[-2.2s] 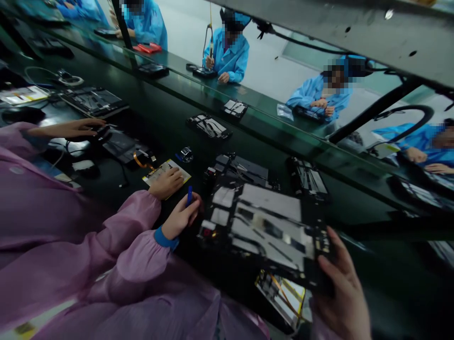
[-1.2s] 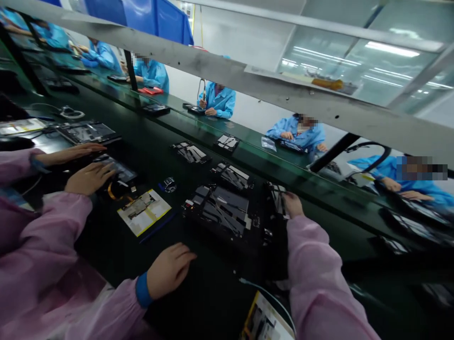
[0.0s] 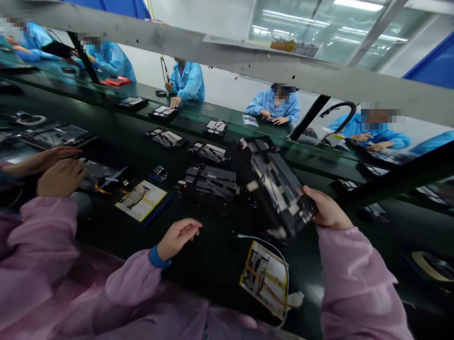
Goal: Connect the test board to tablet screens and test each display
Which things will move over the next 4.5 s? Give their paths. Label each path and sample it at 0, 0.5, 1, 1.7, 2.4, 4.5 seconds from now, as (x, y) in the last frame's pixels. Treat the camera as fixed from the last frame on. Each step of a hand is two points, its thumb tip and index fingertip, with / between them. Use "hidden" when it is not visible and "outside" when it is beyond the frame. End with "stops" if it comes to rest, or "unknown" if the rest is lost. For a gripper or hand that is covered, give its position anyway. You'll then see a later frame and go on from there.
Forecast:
tablet screen assembly: (275, 187) (183, 261) (188, 256) (197, 255) (197, 256) (198, 249)
left hand: (195, 225)/(201, 225) (157, 247)/(161, 234) (160, 240)/(160, 230) (181, 259)/(194, 244) (175, 229)/(170, 215) (159, 230)/(163, 215)
right hand: (294, 184)/(295, 194) (214, 248)/(212, 235) (208, 281)/(202, 260) (210, 269)/(211, 272) (236, 269)/(235, 274) (237, 262)/(243, 256)

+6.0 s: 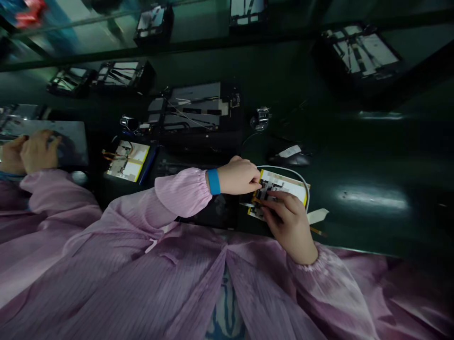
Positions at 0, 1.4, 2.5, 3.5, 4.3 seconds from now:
left hand: (259, 185)/(250, 188) (253, 186)/(251, 188) (255, 187)/(249, 191) (261, 211)/(257, 207) (267, 216)/(267, 220)
right hand: (265, 206)/(261, 203) (259, 207)/(257, 197) (257, 208)/(253, 193) (263, 213)/(265, 214) (296, 227)/(289, 238)

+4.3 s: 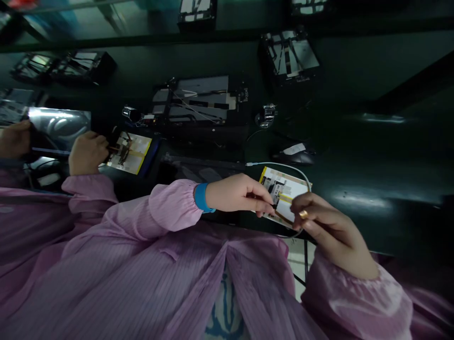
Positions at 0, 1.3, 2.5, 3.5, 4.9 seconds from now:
test board with yellow-edged battery and flex cables: (283, 194) (281, 191) (281, 192) (294, 193) (282, 191)
left hand: (271, 212)/(272, 216) (267, 216)/(262, 218) (265, 213)/(259, 214) (264, 207)/(260, 216) (255, 210)/(258, 215)
right hand: (302, 222)/(294, 233) (272, 210)/(268, 219) (268, 213)/(264, 217) (269, 214)/(278, 224) (270, 216)/(266, 225)

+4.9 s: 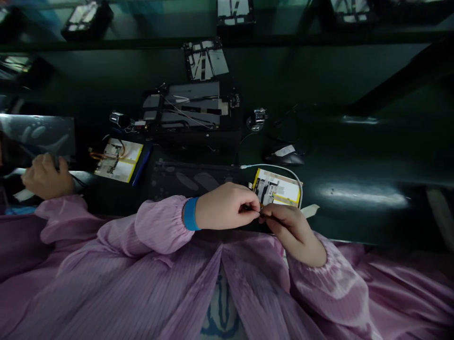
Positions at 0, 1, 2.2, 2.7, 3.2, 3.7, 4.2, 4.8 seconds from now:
tablet screen assembly: (195, 184) (195, 184) (195, 184) (182, 195) (176, 196) (168, 198) (164, 198) (169, 200)
test board with yellow-edged battery and flex cables: (277, 193) (276, 192) (267, 193) (269, 196) (268, 196) (257, 195) stops
left hand: (252, 212)/(255, 217) (252, 210)/(255, 215) (163, 166)/(162, 163) (156, 162)/(159, 165) unknown
right hand: (267, 217)/(263, 227) (265, 214)/(263, 225) (262, 216)/(263, 228) (266, 208)/(276, 188) (263, 205)/(276, 185) (214, 215)/(227, 181) (205, 192)/(218, 156) (203, 196)/(222, 154)

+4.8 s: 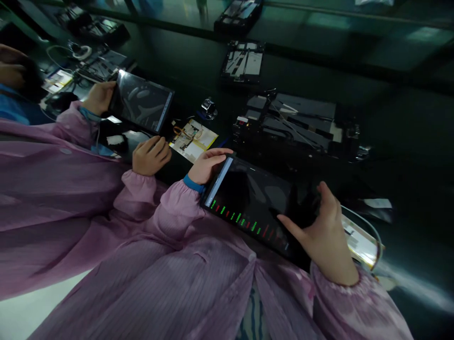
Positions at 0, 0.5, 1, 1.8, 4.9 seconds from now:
tablet screen assembly: (257, 206) (263, 206) (263, 206) (245, 208) (257, 204)
left hand: (229, 157)/(232, 153) (235, 193)/(245, 152) (236, 194)/(247, 152) (223, 153)/(231, 159) (226, 166)/(234, 154)
right hand: (279, 213)/(322, 180) (285, 215)/(322, 183) (286, 213)/(319, 184) (233, 161)/(234, 160) (304, 214)/(345, 173)

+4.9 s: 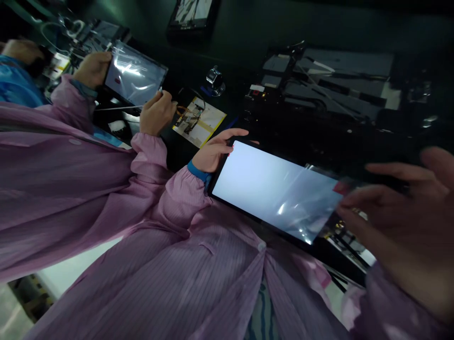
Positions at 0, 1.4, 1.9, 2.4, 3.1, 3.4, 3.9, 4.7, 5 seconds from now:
tablet screen assembly: (273, 193) (272, 194) (283, 192) (267, 193) (272, 194) (274, 193) (273, 195) (268, 191) (269, 192)
clear protective film: (287, 196) (281, 162) (330, 160) (293, 156) (270, 140) (276, 128) (271, 123) (287, 119) (289, 120)
right hand: (336, 205)/(417, 149) (278, 153)/(272, 142) (221, 167)/(211, 150) (265, 159)/(241, 128) (297, 117)/(289, 121) (301, 96)/(288, 96) (295, 119)/(286, 90) (285, 160)/(270, 131) (287, 162)/(276, 133)

